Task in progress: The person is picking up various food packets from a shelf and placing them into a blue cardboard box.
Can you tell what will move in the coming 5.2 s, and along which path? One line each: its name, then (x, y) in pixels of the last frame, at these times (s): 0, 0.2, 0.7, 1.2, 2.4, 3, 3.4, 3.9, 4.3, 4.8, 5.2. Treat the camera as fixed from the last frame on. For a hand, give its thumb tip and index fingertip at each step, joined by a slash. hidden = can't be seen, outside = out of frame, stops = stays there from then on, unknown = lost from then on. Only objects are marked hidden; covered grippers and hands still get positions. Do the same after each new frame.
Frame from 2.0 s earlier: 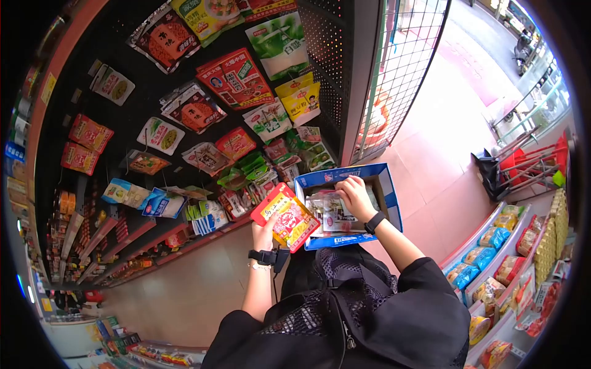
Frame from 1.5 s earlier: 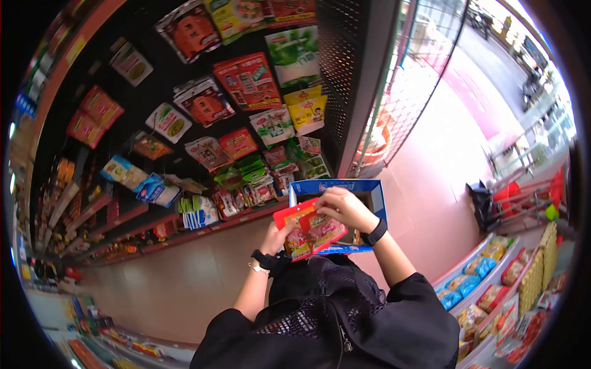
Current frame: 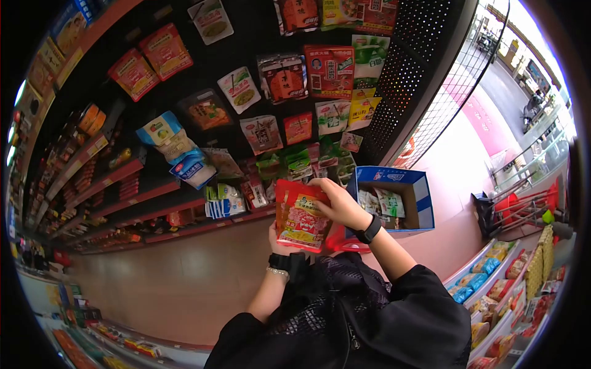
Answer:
red and yellow food packets: (303, 217) (289, 226) (283, 225) (272, 232) (275, 181) (300, 152) (301, 148) (303, 141) (303, 138) (303, 137) (299, 125)
left hand: (278, 217)/(291, 206) (261, 226)/(274, 216) (248, 229)/(265, 220) (245, 233)/(240, 222) (254, 183)/(256, 174) (300, 138)/(299, 139) (297, 126)/(294, 129) (299, 122)/(295, 127) (299, 122)/(296, 126) (299, 118)/(296, 123) (294, 109)/(292, 112)
right hand: (318, 194)/(318, 180) (299, 206)/(303, 197) (287, 202)/(296, 203) (288, 206)/(290, 213) (284, 157)/(284, 156) (306, 135)/(305, 132) (306, 121)/(306, 121) (307, 117)/(308, 116) (308, 114)/(308, 113) (307, 113)/(305, 111) (303, 102)/(301, 101)

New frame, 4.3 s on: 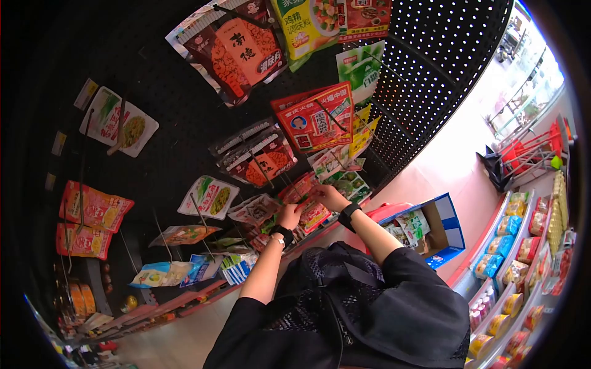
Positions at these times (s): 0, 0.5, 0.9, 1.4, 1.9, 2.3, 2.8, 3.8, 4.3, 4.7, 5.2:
red and yellow food packets: (312, 213) (311, 212) (300, 196) (299, 190) stops
left hand: (303, 204)/(300, 207) (301, 199)/(299, 202) (289, 185)/(288, 186) (290, 192)/(284, 183) (292, 202)/(274, 191) (312, 234)/(312, 232) (298, 272)/(301, 270) (334, 302)/(335, 302) (408, 265)/(406, 256) (409, 270)/(406, 263) (409, 270)/(405, 262)
right hand: (312, 195)/(310, 192) (310, 192)/(306, 191) (299, 177)/(297, 176) (306, 179)/(304, 168) (313, 180)/(313, 168) (355, 198)/(349, 197) (379, 221)/(374, 219) (403, 288)/(409, 278) (439, 245)/(436, 245) (413, 247)/(418, 238) (422, 242)/(419, 241)

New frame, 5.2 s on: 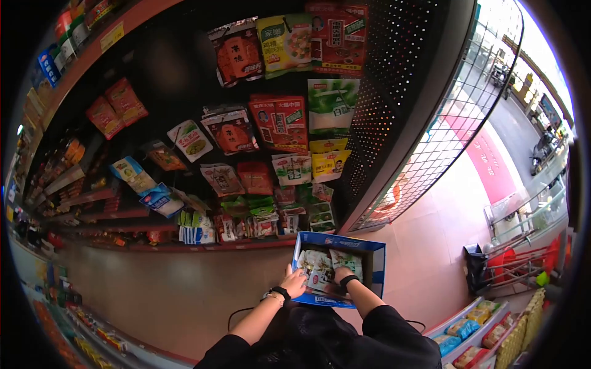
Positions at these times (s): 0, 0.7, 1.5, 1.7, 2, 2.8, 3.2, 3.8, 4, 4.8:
green and white sugar packets: (346, 264) (328, 265) (220, 252) (208, 258) (201, 250) (281, 188) (290, 179) (289, 166) (291, 165) (287, 171)
left hand: (301, 283)/(301, 275) (307, 247)/(312, 242) (190, 251)/(191, 247) (182, 251)/(183, 247) (177, 238)/(179, 236) (273, 167)/(272, 166) (284, 159)/(283, 160) (284, 149)/(283, 151) (285, 148)/(284, 149) (240, 237)/(243, 236)
right hand: (333, 272)/(332, 270) (361, 263)/(356, 258) (202, 255)/(203, 253) (187, 254)/(189, 251) (189, 240)/(191, 237) (289, 173)/(290, 170) (301, 164)/(301, 162) (301, 149)/(302, 148) (307, 150)/(308, 148) (305, 271)/(317, 272)

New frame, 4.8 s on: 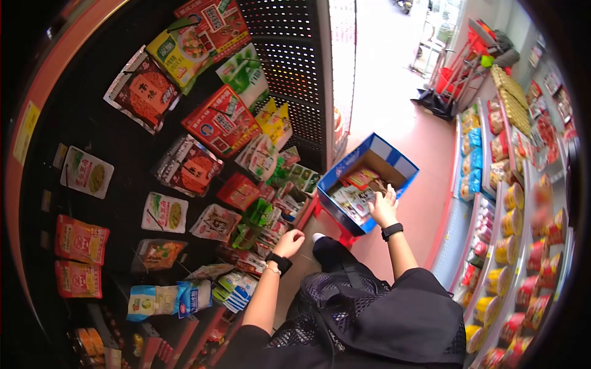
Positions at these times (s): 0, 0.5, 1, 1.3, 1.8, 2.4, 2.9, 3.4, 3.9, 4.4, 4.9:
brown sugar packets: (356, 200) (356, 200) (356, 200) (356, 200) (356, 200) (362, 211) (358, 208) (362, 206) (362, 207) (373, 199) (370, 179)
left hand: (303, 236)/(302, 233) (320, 266)/(319, 265) (357, 214)/(346, 212) (363, 216)/(344, 212) (372, 227)/(350, 227) (372, 227)/(357, 232) (374, 228)/(362, 232) (369, 227)/(358, 223) (370, 226)/(359, 224) (374, 218)/(358, 219) (382, 189)/(362, 183)
right hand: (369, 202)/(376, 192) (369, 222)/(373, 212) (377, 216)/(381, 212) (379, 187)/(380, 187) (365, 206)/(361, 206) (363, 204)/(364, 205) (349, 207)/(336, 198) (356, 202)/(349, 202) (359, 201)/(351, 200) (364, 191)/(362, 191) (394, 164)/(393, 161)

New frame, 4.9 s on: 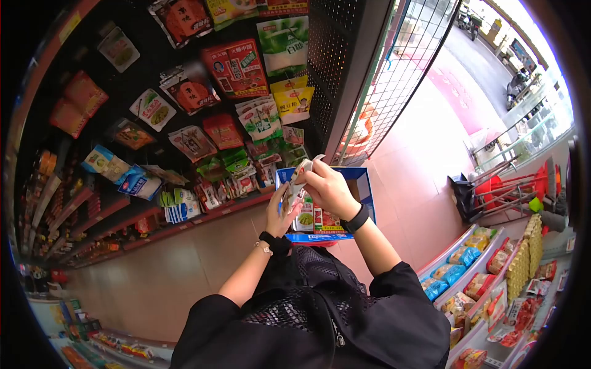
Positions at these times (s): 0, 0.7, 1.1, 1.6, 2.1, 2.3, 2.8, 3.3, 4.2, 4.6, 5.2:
brown sugar packets: (298, 186) (232, 227) (183, 255) (127, 273) (112, 253) (114, 223) (140, 154) (126, 162) (119, 166) (117, 169) (118, 174)
left hand: (299, 203)/(287, 183) (237, 222)/(239, 218) (222, 256)/(217, 236) (159, 263)/(164, 260) (144, 261)/(145, 248) (146, 236)/(147, 222) (165, 174)/(168, 167) (150, 183)/(151, 176) (152, 184)/(153, 176) (150, 178)/(150, 176) (147, 184)/(147, 184)
right hand: (306, 183)/(305, 178) (286, 229)/(280, 199) (247, 244)/(252, 228) (181, 285)/(183, 256) (158, 263)/(162, 241) (160, 235)/(166, 216) (181, 177)/(192, 163) (164, 169)/(171, 161) (151, 172)/(150, 167) (154, 175)/(153, 171) (154, 182)/(153, 176)

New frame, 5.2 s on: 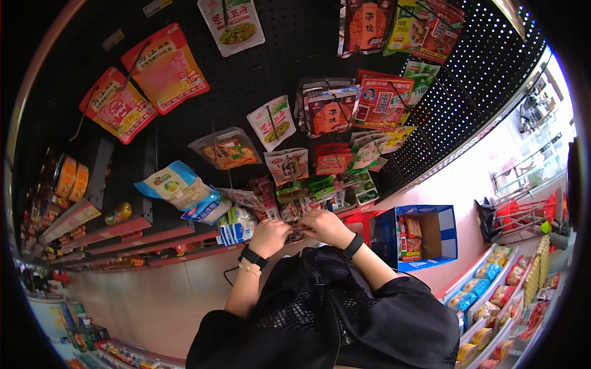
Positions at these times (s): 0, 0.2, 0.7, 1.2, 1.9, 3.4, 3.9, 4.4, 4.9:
brown sugar packets: (295, 233) (298, 234) (297, 223) (291, 190) (293, 184) (291, 169) (288, 168) (297, 168) (294, 169)
left hand: (291, 230)/(287, 229) (291, 230)/(288, 229) (291, 215)/(289, 215) (297, 200)/(297, 190) (299, 190)/(297, 181) (292, 175)/(295, 168) (292, 175)/(296, 169) (288, 174)/(293, 170) (286, 205)/(291, 204)
right hand: (305, 229)/(304, 221) (305, 229)/(303, 220) (305, 214)/(305, 209) (301, 184)/(302, 183) (300, 178)/(300, 176) (294, 153)/(296, 152) (296, 156)/(296, 153) (363, 179)/(360, 176) (397, 244)/(409, 242)

